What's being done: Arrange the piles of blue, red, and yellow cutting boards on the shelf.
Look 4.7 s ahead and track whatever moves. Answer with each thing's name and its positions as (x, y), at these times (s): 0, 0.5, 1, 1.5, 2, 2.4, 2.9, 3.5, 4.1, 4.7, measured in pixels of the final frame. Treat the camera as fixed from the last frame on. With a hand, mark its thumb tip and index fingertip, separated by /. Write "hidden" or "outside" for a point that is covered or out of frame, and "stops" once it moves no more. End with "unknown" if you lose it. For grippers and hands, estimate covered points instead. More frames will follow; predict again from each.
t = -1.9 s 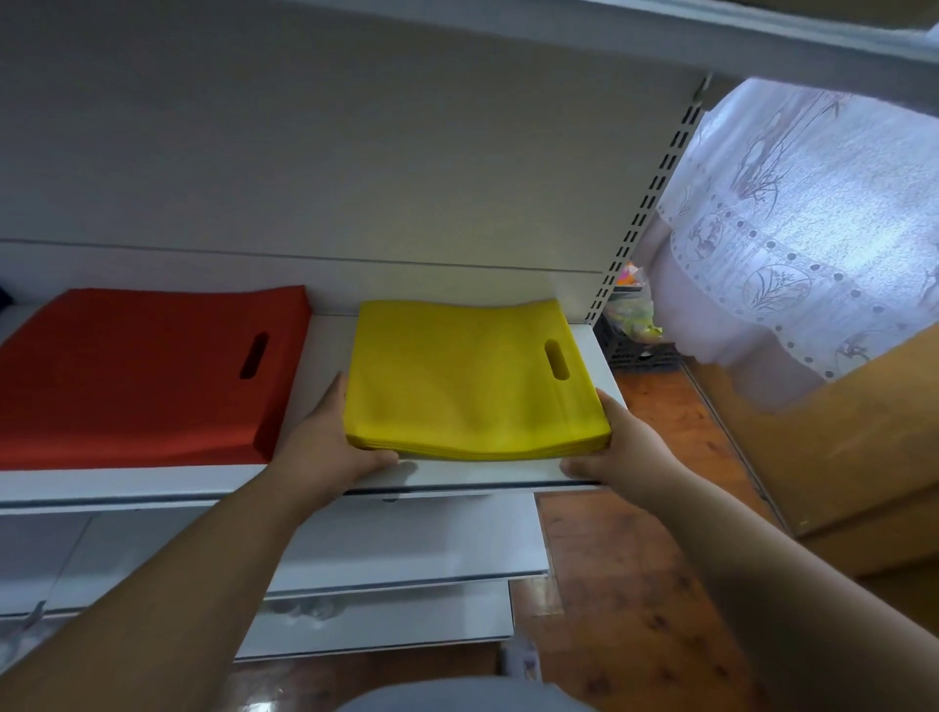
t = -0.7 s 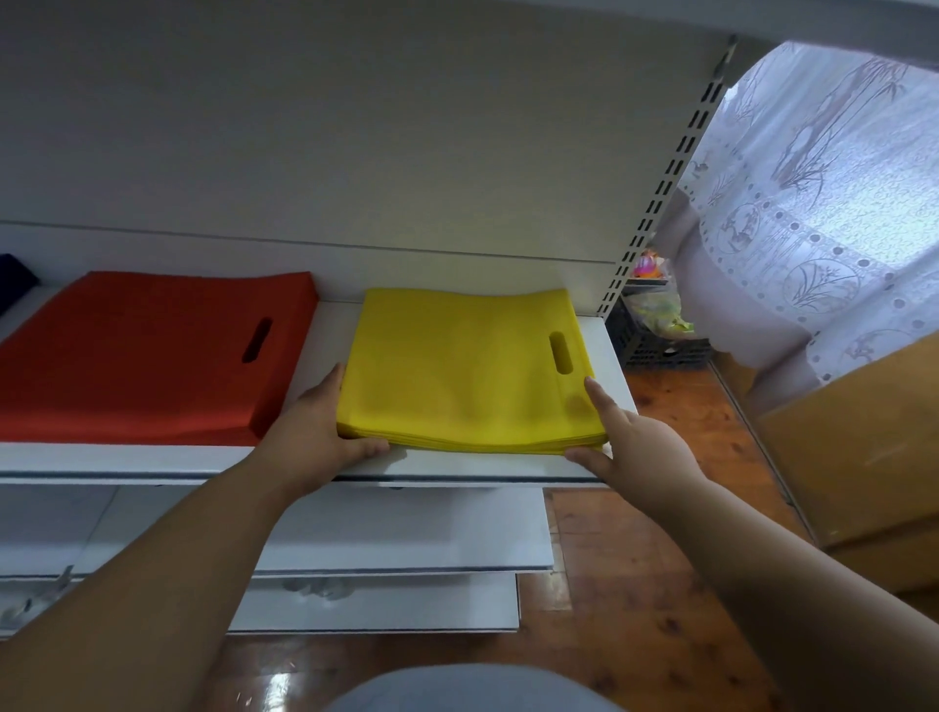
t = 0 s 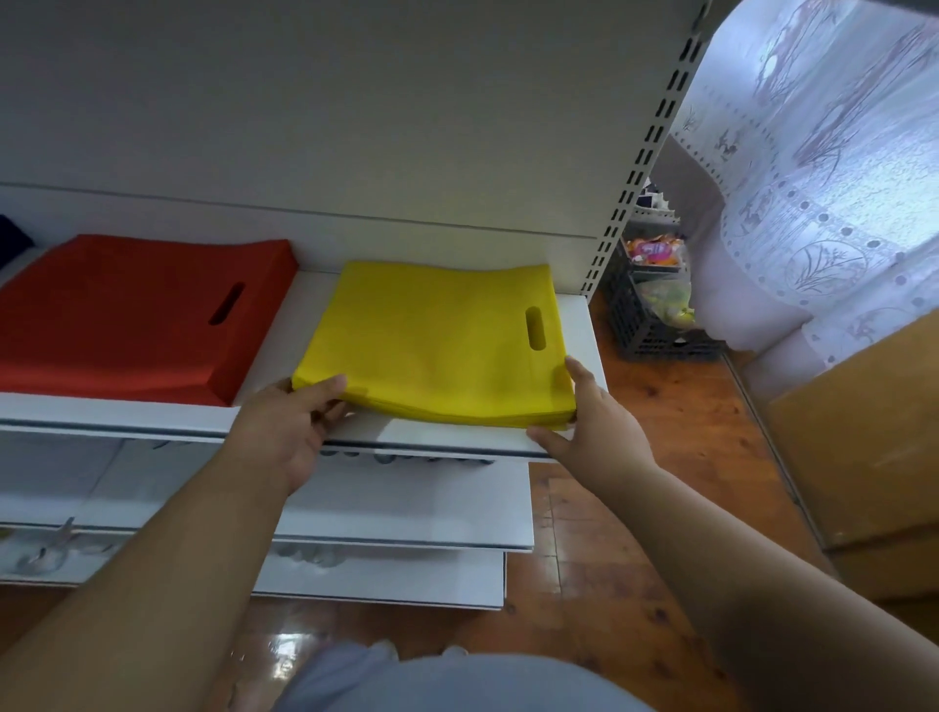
stack of yellow bags with cut-out handles: (440, 342) (434, 330) (425, 318) (431, 313) (431, 313) (429, 321) (430, 333) (434, 336) stops
left hand: (347, 382)/(346, 374) (370, 351)/(378, 357) (365, 341)/(372, 341) (361, 337)/(369, 339) (358, 342)/(367, 343) (359, 348)/(370, 354) (305, 348)/(315, 344) (315, 352)/(323, 342) (312, 353)/(325, 349) (319, 352)/(331, 351)
right hand: (531, 424)/(572, 351) (521, 408)/(553, 418) (506, 386)/(495, 381) (573, 380)/(546, 380) (569, 381)/(542, 381) (570, 395)/(573, 382) (541, 417)/(543, 375) (539, 417)/(540, 414) (548, 418)/(558, 388) (557, 408)/(563, 387)

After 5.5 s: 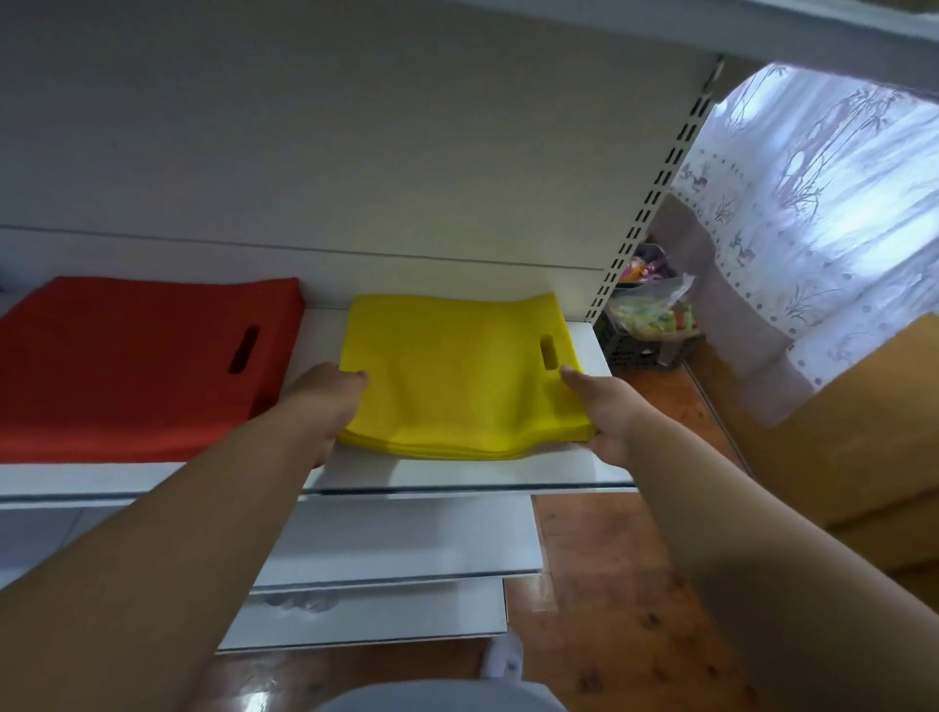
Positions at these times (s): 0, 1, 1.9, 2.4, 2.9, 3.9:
left hand: (360, 366)/(347, 374) (382, 410)/(342, 360) (393, 462)/(373, 390) (360, 403)/(355, 402) (406, 401)/(406, 400) (389, 440)/(344, 379)
right hand: (560, 370)/(552, 387) (538, 463)/(567, 371) (532, 458)/(555, 381) (531, 455)/(546, 397) (453, 433)/(441, 457) (535, 437)/(581, 374)

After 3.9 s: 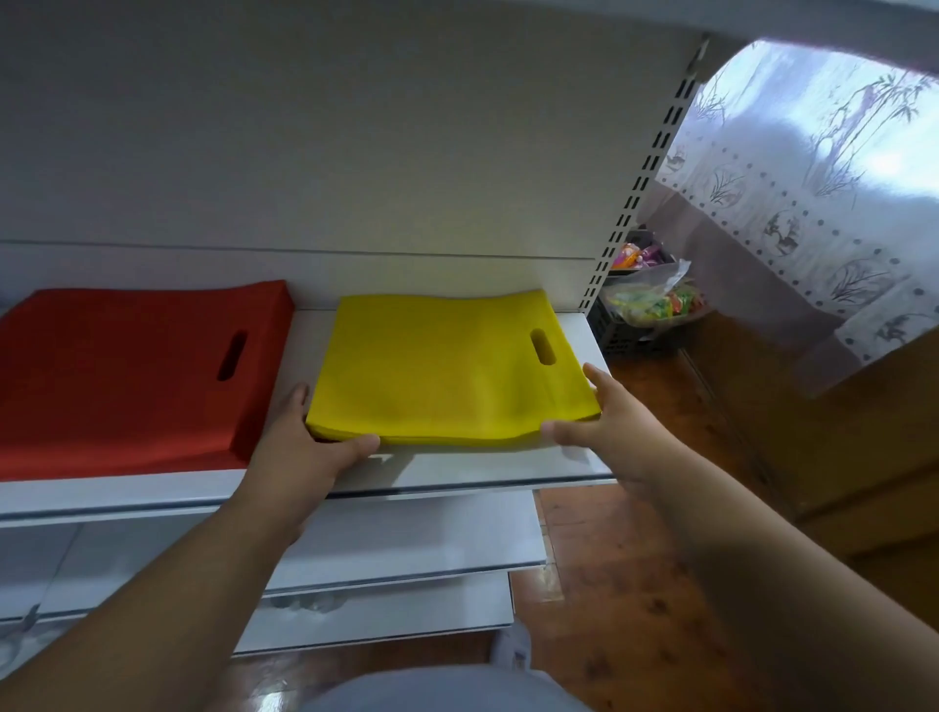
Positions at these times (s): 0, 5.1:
left hand: (382, 440)/(336, 380) (322, 379)/(329, 389)
right hand: (530, 431)/(575, 366) (601, 359)/(576, 363)

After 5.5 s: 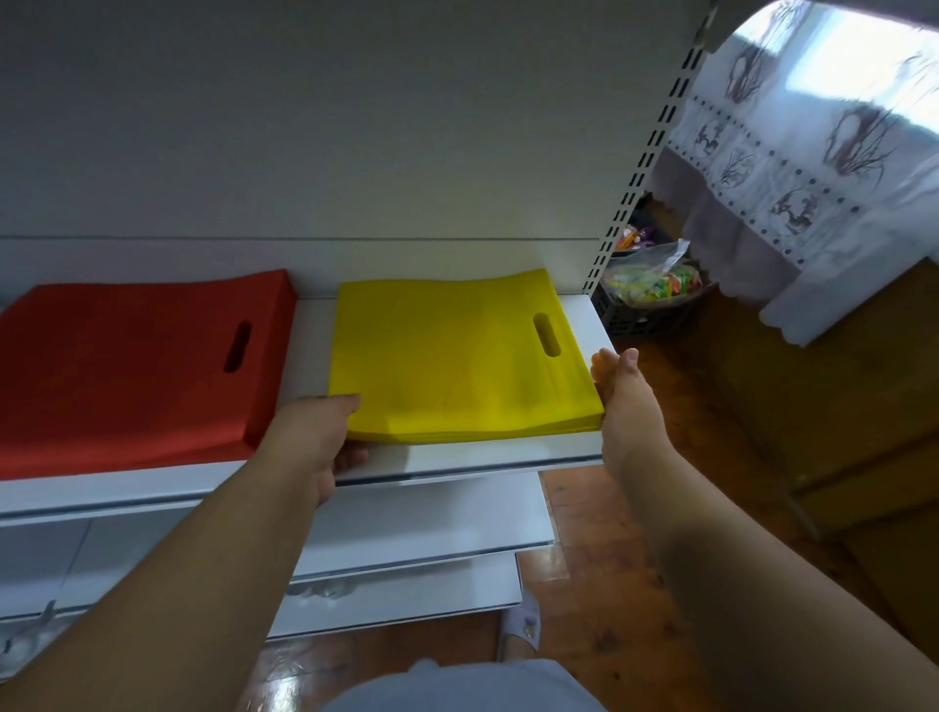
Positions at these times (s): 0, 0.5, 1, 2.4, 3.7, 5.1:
stack of yellow bags with cut-out handles: (455, 358) (453, 355) (454, 348) (457, 338) (454, 358) (454, 359)
left hand: (360, 387)/(351, 393) (359, 396)/(366, 389) (363, 380)/(368, 375) (354, 386)/(359, 380) (383, 419)/(362, 380) (379, 443)/(363, 372)
right hand: (616, 342)/(598, 352) (588, 400)/(597, 398) (518, 422)/(495, 418) (607, 388)/(564, 382) (596, 386)/(577, 403) (576, 435)/(578, 399)

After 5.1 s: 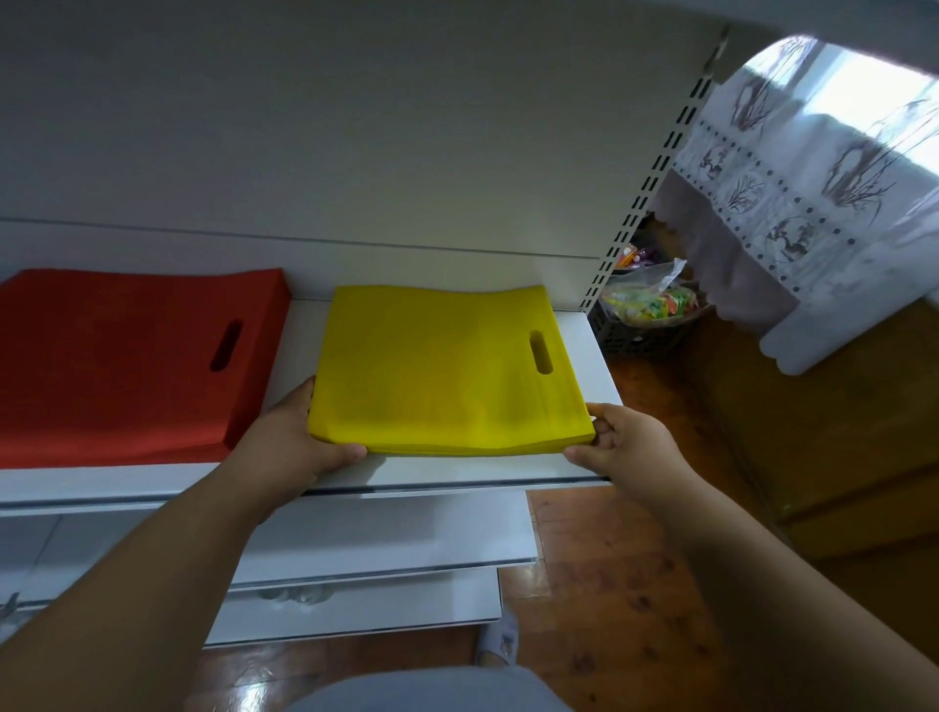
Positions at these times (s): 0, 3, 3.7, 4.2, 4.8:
left hand: (364, 452)/(352, 379) (314, 330)/(317, 340) (317, 351)/(333, 348) (373, 336)/(355, 297) (403, 351)/(392, 309)
right hand: (565, 455)/(568, 418) (604, 348)/(562, 349) (604, 352)/(563, 352) (512, 343)/(525, 305) (464, 334)/(485, 296)

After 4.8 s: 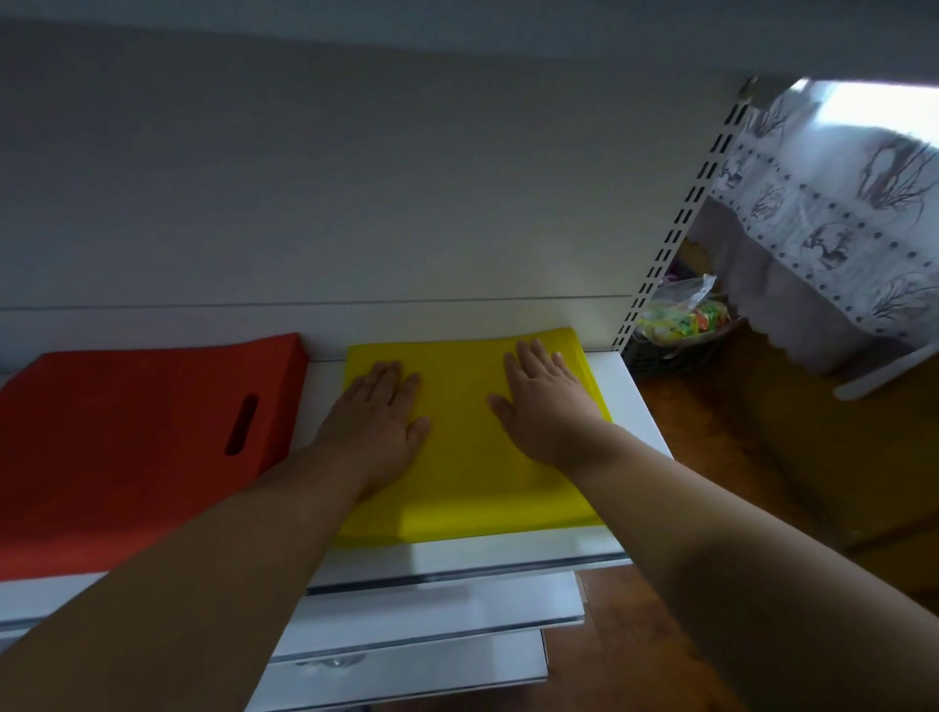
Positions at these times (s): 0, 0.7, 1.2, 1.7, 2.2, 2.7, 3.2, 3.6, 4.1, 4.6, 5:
left hand: (426, 412)/(413, 366) (373, 361)/(355, 348) (364, 380)/(384, 364) (355, 403)/(352, 377) (364, 403)/(350, 379) (384, 415)/(362, 382) (420, 393)/(409, 355) stops
right hand: (491, 390)/(510, 346) (576, 334)/(575, 349) (663, 363)/(606, 362) (622, 397)/(594, 389) (576, 412)/(590, 376) (447, 411)/(455, 370) (449, 403)/(452, 366) (438, 379)/(433, 343) (475, 385)/(528, 335) (499, 376)/(552, 333) (517, 387)/(556, 342)

